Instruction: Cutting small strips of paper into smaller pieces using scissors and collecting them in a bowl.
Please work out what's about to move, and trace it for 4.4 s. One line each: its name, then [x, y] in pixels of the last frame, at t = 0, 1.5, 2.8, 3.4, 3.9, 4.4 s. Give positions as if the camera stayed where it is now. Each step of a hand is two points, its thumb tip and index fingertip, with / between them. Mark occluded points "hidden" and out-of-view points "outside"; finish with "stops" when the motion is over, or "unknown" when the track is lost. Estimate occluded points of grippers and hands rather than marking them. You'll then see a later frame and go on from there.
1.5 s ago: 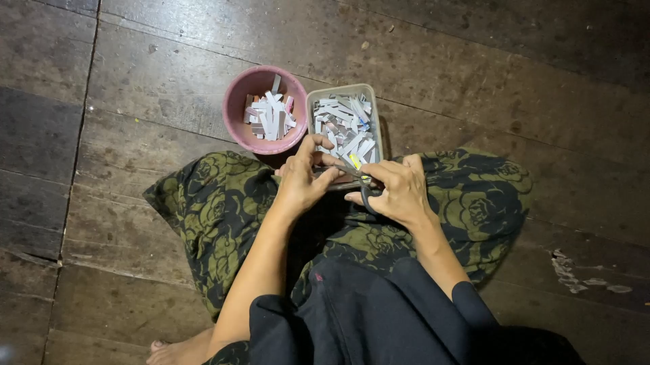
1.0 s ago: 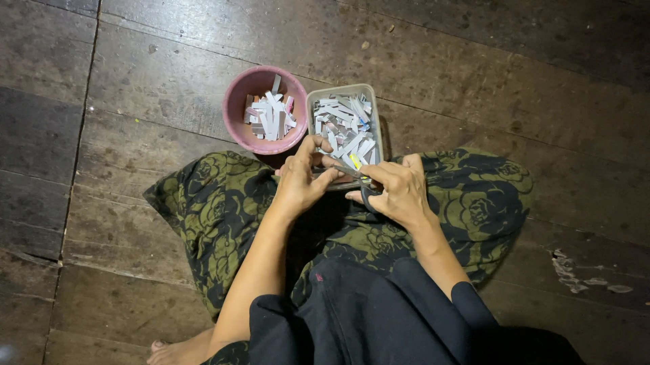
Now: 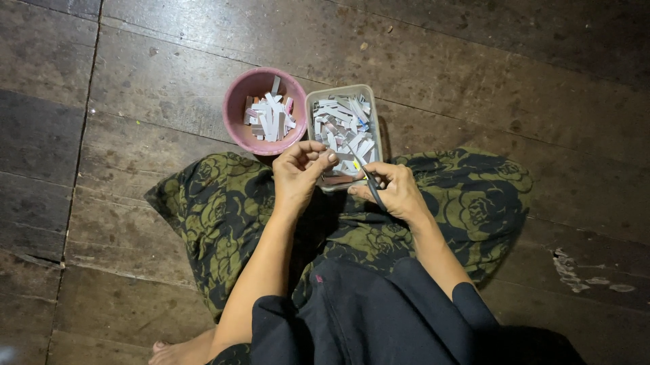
black-handled scissors: [368, 176] [361, 175] [361, 176] [361, 178] [363, 180] [378, 162]
left hand: [336, 153]/[324, 146] [343, 169]/[330, 153] [340, 169]/[331, 151] [339, 172]/[329, 155] [340, 171]/[328, 156] [320, 139]/[319, 133]
right hand: [352, 195]/[359, 181] [346, 192]/[361, 174] [350, 193]/[363, 174] [350, 194]/[362, 175] [350, 191]/[362, 175] [361, 178]/[377, 161]

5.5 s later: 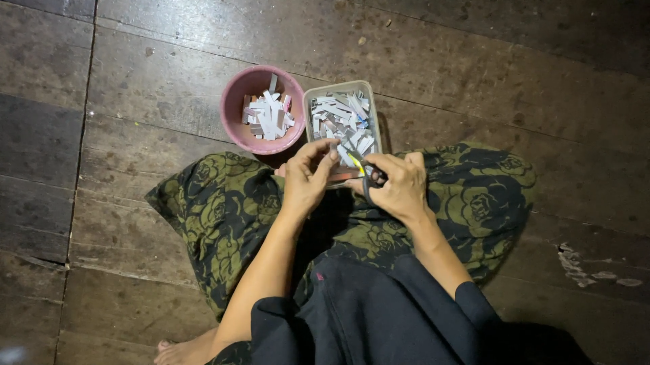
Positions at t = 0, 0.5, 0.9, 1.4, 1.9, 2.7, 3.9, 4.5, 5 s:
pinkish-brown paper strip: [336, 147] [341, 161] [341, 162] [342, 162] [339, 156] [334, 160] [331, 154] [334, 148] [334, 159]
left hand: [338, 157]/[339, 145] [346, 166]/[348, 161] [345, 165]/[346, 163] [345, 167]/[345, 162] [340, 163]/[341, 142] [339, 168]/[335, 149] [332, 155]/[323, 146] [337, 156]/[333, 142] [338, 166]/[328, 147]
right hand: [349, 181]/[364, 162] [350, 185]/[362, 166] [368, 185]/[360, 165] [347, 185]/[359, 167] [365, 178]/[369, 165] [350, 193]/[362, 170] [351, 193]/[357, 179] [349, 189]/[364, 166] [346, 189]/[361, 170]

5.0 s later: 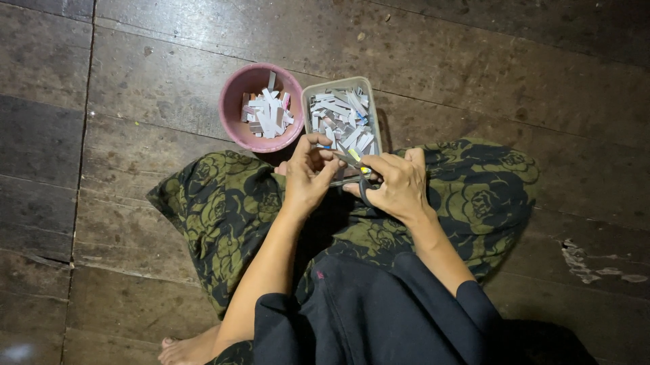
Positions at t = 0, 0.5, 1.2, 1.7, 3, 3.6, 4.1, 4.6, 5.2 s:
black-handled scissors: [361, 169] [360, 170] [360, 171] [362, 174] [361, 174] [381, 156] [382, 155] [379, 160] [370, 165]
pinkish-brown paper strip: [334, 156] [334, 157] [336, 158] [335, 158] [331, 162] [297, 137] [268, 115] stops
left hand: [338, 162]/[328, 144] [340, 162]/[328, 146] [342, 160]/[327, 146] [342, 162]/[328, 142] [336, 169]/[326, 150] [309, 132]/[316, 130] [347, 157]/[342, 151] [341, 158]/[338, 131] [341, 159]/[339, 140]
right hand: [347, 186]/[361, 167] [346, 184]/[362, 166] [347, 185]/[358, 169] [351, 189]/[363, 166] [350, 191]/[361, 172] [365, 171]/[382, 155] [365, 170]/[379, 153] [362, 174]/[376, 158] [356, 183]/[371, 164]

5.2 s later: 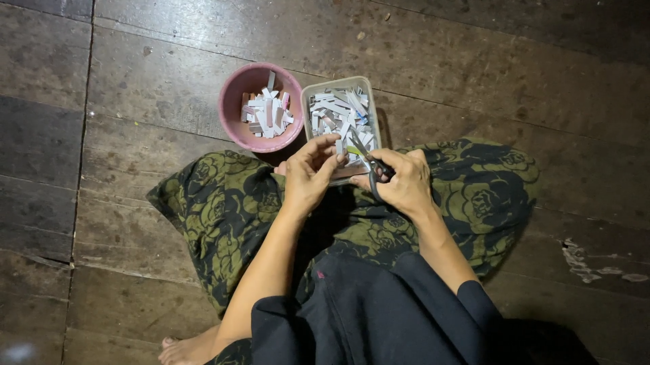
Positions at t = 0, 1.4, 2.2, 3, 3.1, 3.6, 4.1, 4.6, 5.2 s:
white paper strip with grey back: [339, 148] [341, 159] [340, 157] [343, 152] [341, 152] [337, 153] [335, 158] [334, 160] [332, 149]
left hand: [342, 157]/[339, 138] [348, 163]/[349, 156] [347, 162]/[346, 161] [347, 157]/[348, 153] [344, 157]/[345, 150] [339, 155]/[331, 135] [340, 164]/[332, 142] [338, 165]/[332, 146] [330, 149]/[322, 140]
right hand: [357, 181]/[371, 162] [347, 184]/[362, 164] [348, 184]/[361, 165] [355, 182]/[364, 161] [360, 181]/[368, 160] [355, 185]/[367, 166] [350, 191]/[362, 168] stops

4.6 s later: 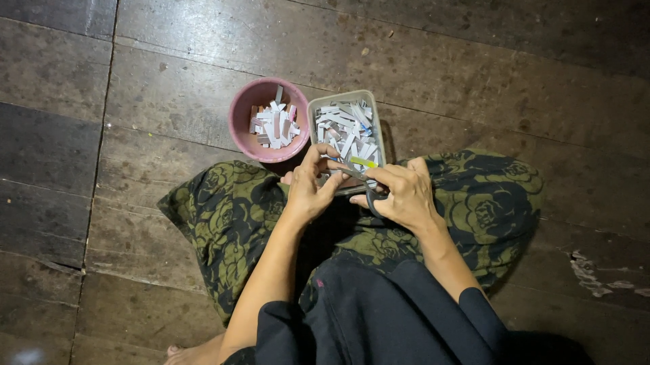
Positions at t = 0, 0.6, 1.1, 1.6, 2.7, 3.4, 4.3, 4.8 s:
black-handled scissors: [366, 180] [373, 177] [373, 175] [362, 174] [363, 174] [365, 178] [366, 180] [380, 167]
white paper strip with grey back: [339, 170] [337, 159] [334, 154] [338, 163] [344, 166] [341, 170] [340, 173] [317, 146]
left hand: [343, 175]/[337, 157] [335, 160]/[328, 150] [334, 157]/[332, 146] [343, 167]/[329, 148] [345, 167]/[328, 152] [344, 177]/[338, 152] [346, 177]/[338, 154] [284, 143]/[303, 125]
right hand: [354, 199]/[366, 178] [358, 196]/[365, 180] [356, 193]/[366, 174] [351, 193]/[362, 173] [355, 189]/[364, 172] [353, 198]/[366, 176] [357, 196]/[367, 176] [361, 183]/[374, 166]

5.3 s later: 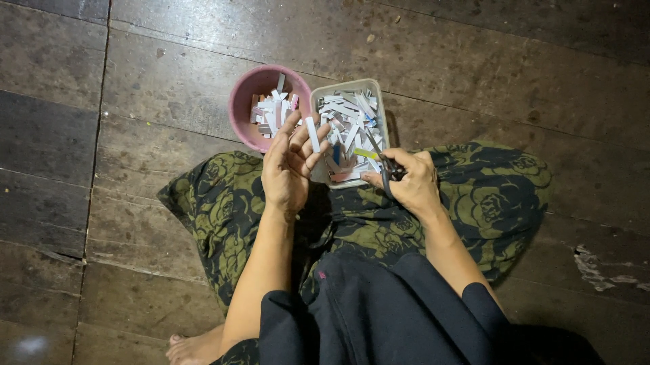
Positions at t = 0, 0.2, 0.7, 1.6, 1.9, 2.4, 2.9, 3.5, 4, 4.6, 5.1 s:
black-handled scissors: [384, 160] [382, 162] [385, 160] [367, 165] [362, 167] stops
white paper strip with grey back: [313, 135] [316, 133] [347, 157] [336, 147] [339, 150] [344, 155] stops
left hand: [281, 135]/[294, 112] [318, 145]/[303, 120] [349, 161]/[337, 144] [337, 148]/[337, 143] [339, 153]/[339, 142] [348, 157]/[343, 149] [353, 160]/[346, 152] stops
right hand: [366, 178]/[379, 160] [366, 176]/[378, 160] [362, 167]/[373, 153] [353, 183]/[366, 160] [350, 182]/[361, 164] [350, 180]/[362, 162] [351, 180]/[364, 163] [350, 182]/[365, 165] [356, 179]/[364, 166] [348, 184]/[365, 167] [357, 184]/[362, 166]

